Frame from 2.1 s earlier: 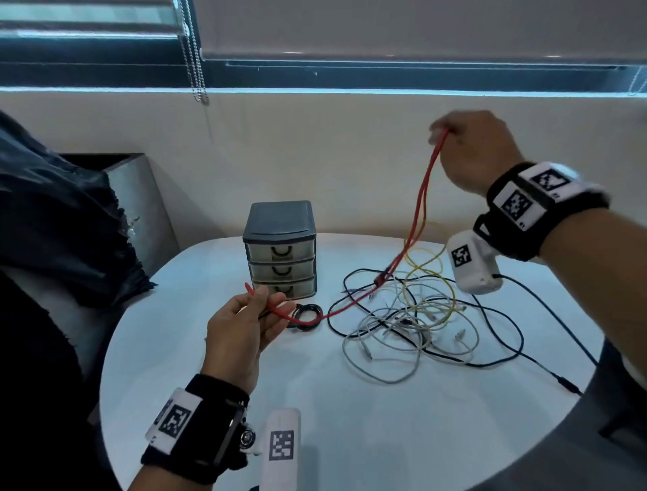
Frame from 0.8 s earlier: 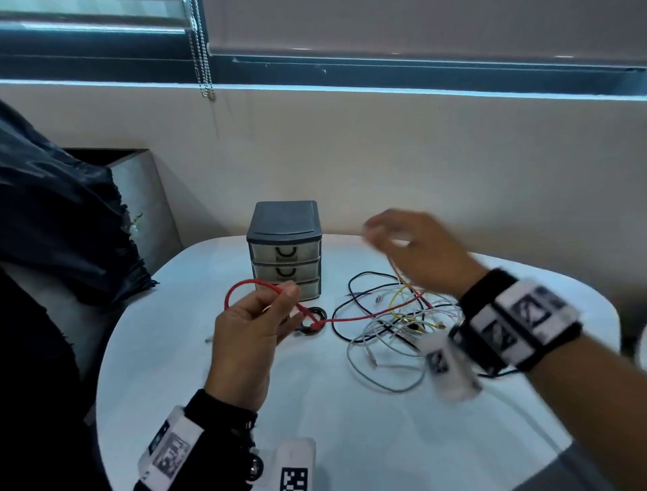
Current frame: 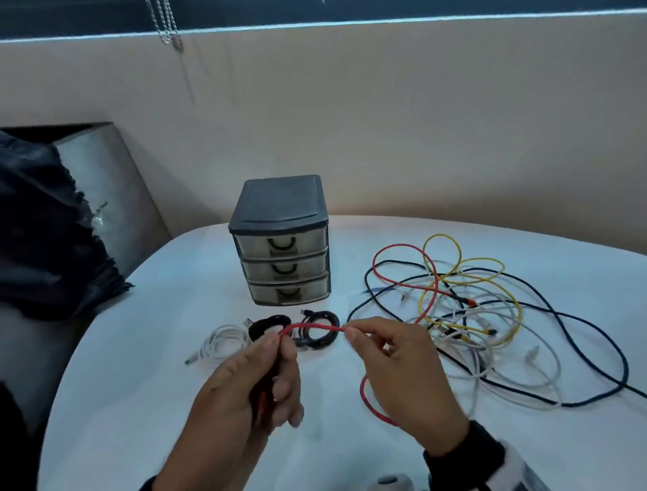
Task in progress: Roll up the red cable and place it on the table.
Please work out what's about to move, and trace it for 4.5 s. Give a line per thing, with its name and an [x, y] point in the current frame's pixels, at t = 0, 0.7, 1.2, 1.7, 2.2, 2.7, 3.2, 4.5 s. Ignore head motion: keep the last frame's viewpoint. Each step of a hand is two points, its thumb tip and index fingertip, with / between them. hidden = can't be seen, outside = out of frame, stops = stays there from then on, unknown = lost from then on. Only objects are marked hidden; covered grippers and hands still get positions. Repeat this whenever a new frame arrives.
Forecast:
red cable: [323, 327] [312, 368] [254, 430] [211, 344] [294, 437] [241, 439] [158, 346] [283, 421]
left hand: [291, 336]/[296, 360] [291, 365]/[322, 413] [255, 346]/[282, 329] [196, 345]/[258, 336] [295, 401]/[337, 447] [240, 351]/[267, 383] [142, 331]/[204, 332] [265, 372]/[274, 418]
right hand: [345, 332]/[335, 341] [345, 336]/[334, 340] [279, 477]/[267, 449] [301, 394]/[291, 389] [334, 370]/[340, 385] [280, 457]/[268, 456] outside/[229, 479] [310, 401]/[307, 400]

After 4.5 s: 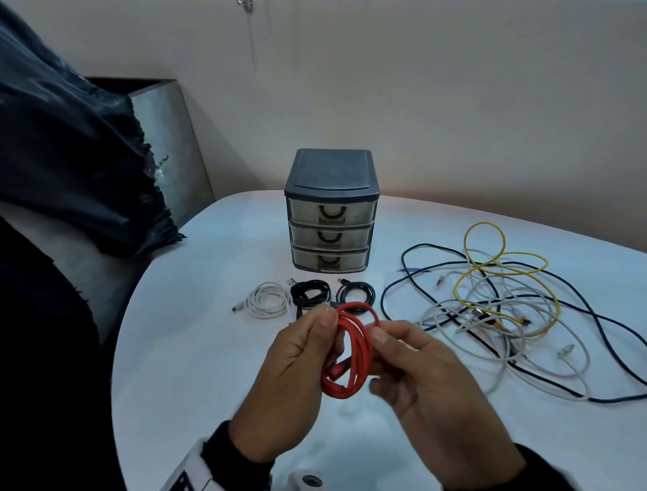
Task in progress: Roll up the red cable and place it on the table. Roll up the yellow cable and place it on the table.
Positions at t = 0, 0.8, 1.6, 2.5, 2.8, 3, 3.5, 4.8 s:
red cable: [351, 352] [323, 328] [293, 369] [260, 355] stops
yellow cable: [502, 278] [502, 278] [502, 278] [502, 278] [504, 270] [505, 266] [572, 330] [569, 139]
left hand: [331, 313]/[330, 356] [297, 298]/[318, 318] [287, 335]/[289, 356] [364, 318]/[362, 310] [407, 331]/[406, 321] [416, 338]/[417, 327] [432, 265]/[452, 287] [303, 282]/[332, 309]
right hand: [365, 346]/[361, 345] [329, 365]/[334, 339] [328, 362]/[336, 355] [528, 284]/[539, 308] [517, 324]/[503, 324] [524, 283]/[519, 294] [417, 402]/[447, 410] outside

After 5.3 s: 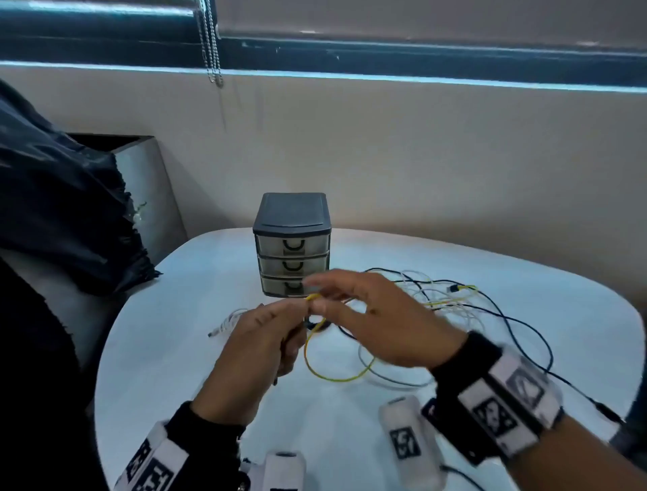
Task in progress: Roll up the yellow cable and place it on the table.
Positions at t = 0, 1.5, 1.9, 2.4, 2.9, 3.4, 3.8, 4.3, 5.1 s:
yellow cable: [334, 377] [278, 340] [312, 307] [318, 323] [260, 317] [285, 321] [266, 316] [282, 323] [289, 335]
left hand: [300, 301]/[314, 341] [273, 297]/[287, 304] [296, 312]/[326, 301] [313, 328]/[320, 364] [243, 288]/[265, 301] [263, 302]/[301, 307] [274, 321]/[280, 348] [253, 300]/[279, 314] [273, 311]/[274, 349]
right hand: [312, 302]/[301, 291] [298, 366]/[279, 362] [328, 312]/[320, 317] [351, 305]/[342, 308] [299, 383]/[289, 382] [307, 343]/[294, 352] [301, 370]/[292, 377] [307, 343]/[291, 341] [304, 355]/[295, 350]

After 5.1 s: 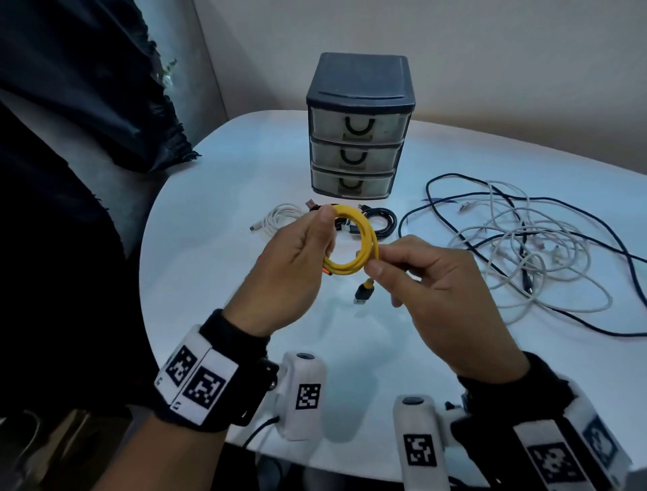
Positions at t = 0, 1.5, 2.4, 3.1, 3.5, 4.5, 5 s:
yellow cable: [350, 240] [318, 228] [371, 249] [346, 258] [336, 261] [360, 250] [369, 253]
left hand: [333, 205]/[328, 254] [291, 187]/[298, 231] [301, 217]/[307, 215] [327, 228]/[337, 234] [311, 222]/[324, 227] [366, 242]/[353, 245] [357, 207]/[356, 251]
right hand: [366, 267]/[358, 260] [326, 301]/[341, 250] [386, 256]/[388, 268] [341, 281]/[340, 303] [346, 274]/[349, 234] [365, 270]/[388, 271] [398, 232]/[384, 254]

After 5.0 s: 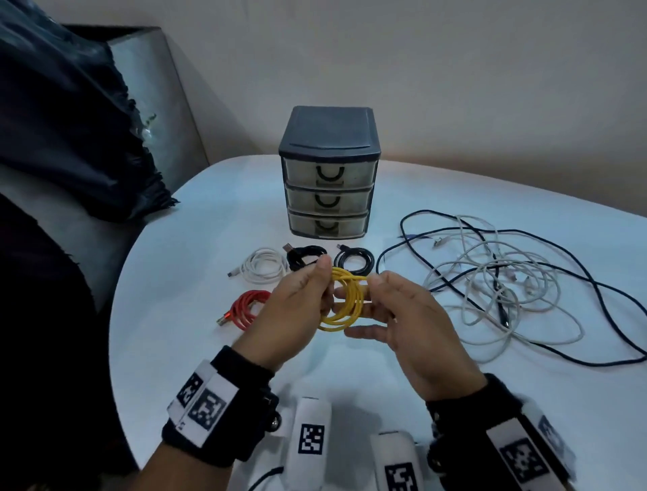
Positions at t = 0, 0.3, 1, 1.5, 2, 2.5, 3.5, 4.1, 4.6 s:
yellow cable: [344, 300] [344, 303] [360, 312] [328, 294] [335, 282] [326, 303] [324, 302] [309, 318] [309, 318]
left hand: [330, 254]/[331, 296] [329, 263]/[331, 304] [344, 279]/[368, 276] [315, 267]/[339, 260] [318, 257]/[336, 246] [336, 280]/[343, 263] [312, 260]/[321, 283] [277, 245]/[289, 255] [367, 304]/[376, 308]
right hand: [371, 276]/[358, 299] [383, 264]/[372, 292] [417, 251]/[401, 276] [363, 302]/[357, 318] [353, 290]/[329, 285] [334, 305]/[331, 287] [339, 301]/[347, 294] [359, 328]/[365, 330] [567, 271]/[564, 288]

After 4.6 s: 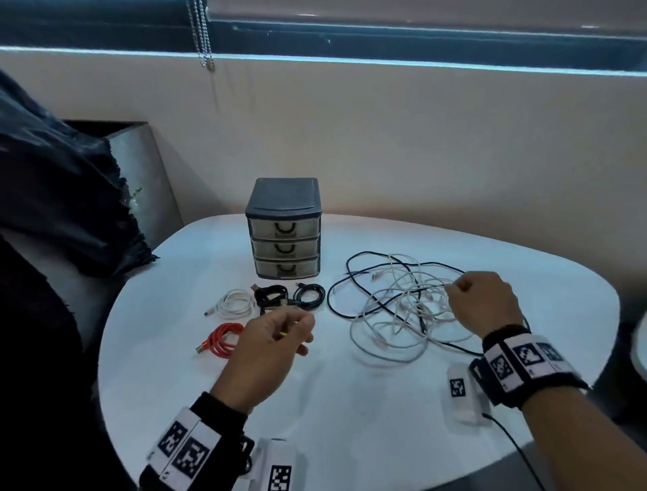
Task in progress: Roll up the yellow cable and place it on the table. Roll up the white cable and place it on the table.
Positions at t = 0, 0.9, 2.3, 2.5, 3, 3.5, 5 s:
white cable: [392, 326] [387, 331] [389, 118] [424, 183] [354, 236] [350, 215] [293, 319]
left hand: [309, 315]/[316, 318] [365, 323]/[359, 337] [317, 184]/[322, 182] [307, 214]/[325, 214] [308, 261]/[300, 284] [260, 184]/[276, 210] [297, 287]/[311, 314]
right hand: [448, 285]/[448, 298] [373, 333]/[397, 336] [472, 90]/[464, 78] [441, 114]/[427, 110] [373, 226]/[347, 225] [383, 238]/[395, 249] [299, 305]/[302, 321]

